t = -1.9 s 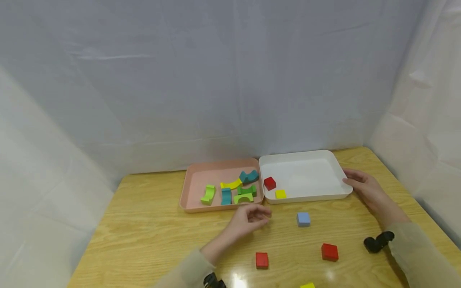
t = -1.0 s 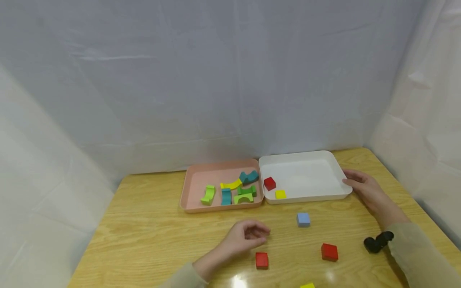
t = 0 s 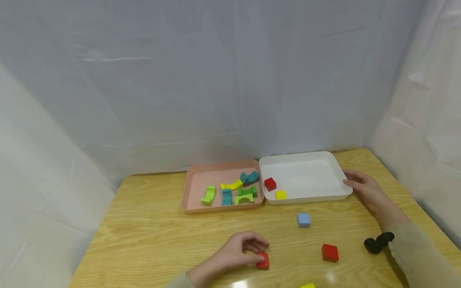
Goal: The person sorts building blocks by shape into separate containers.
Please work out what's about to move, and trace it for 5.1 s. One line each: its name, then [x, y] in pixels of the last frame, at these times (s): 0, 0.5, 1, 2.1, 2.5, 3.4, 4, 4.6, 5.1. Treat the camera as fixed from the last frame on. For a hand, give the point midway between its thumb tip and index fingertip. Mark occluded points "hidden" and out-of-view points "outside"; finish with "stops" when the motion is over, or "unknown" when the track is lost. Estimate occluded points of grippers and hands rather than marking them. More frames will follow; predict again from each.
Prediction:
red cube block: [263, 261] [263, 261] [263, 260] [263, 259] [262, 257] [263, 254] [266, 249] [266, 233] [266, 217]
left hand: [260, 247] [260, 253] [259, 255] [258, 255] [258, 251] [258, 247] [260, 241] [261, 226] [260, 212]

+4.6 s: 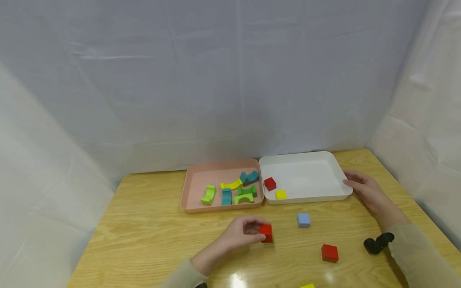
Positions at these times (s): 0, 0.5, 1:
red cube block: [266, 233] [266, 217] [266, 209]
left hand: [261, 226] [260, 212] [261, 202]

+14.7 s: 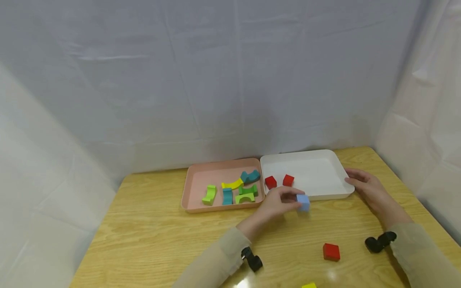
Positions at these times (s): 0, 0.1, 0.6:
light blue cube block: [303, 203] [302, 201] [299, 194]

